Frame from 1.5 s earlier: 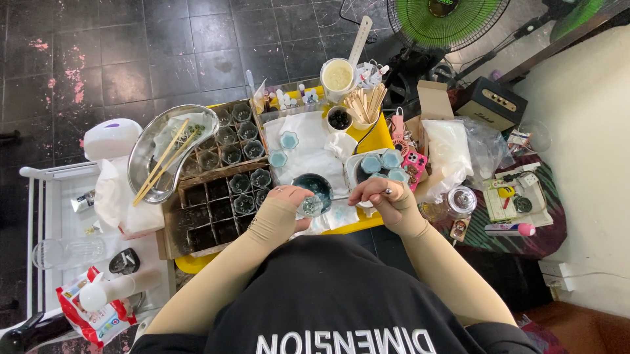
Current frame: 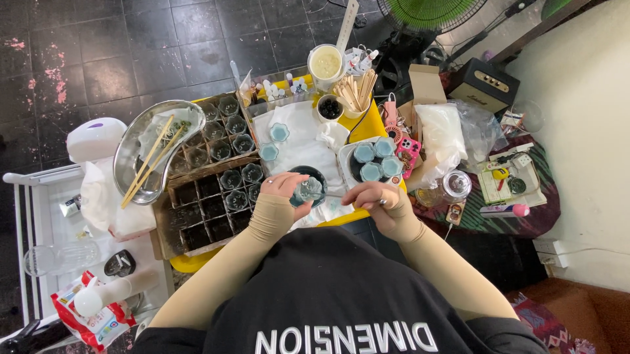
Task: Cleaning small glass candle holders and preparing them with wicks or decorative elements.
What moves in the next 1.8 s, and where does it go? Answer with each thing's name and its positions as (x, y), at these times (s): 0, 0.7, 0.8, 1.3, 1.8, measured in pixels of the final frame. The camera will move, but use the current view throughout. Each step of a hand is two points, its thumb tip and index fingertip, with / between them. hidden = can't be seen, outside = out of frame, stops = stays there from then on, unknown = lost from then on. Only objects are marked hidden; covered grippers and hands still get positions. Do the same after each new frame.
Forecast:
left hand: (308, 204)/(305, 177) (297, 211)/(299, 189) (298, 212)/(299, 190) (299, 208)/(304, 186) (303, 203)/(308, 178)
right hand: (357, 204)/(357, 209) (375, 181)/(366, 187) (375, 183)/(367, 189) (376, 187)/(367, 192) (388, 191)/(379, 196)

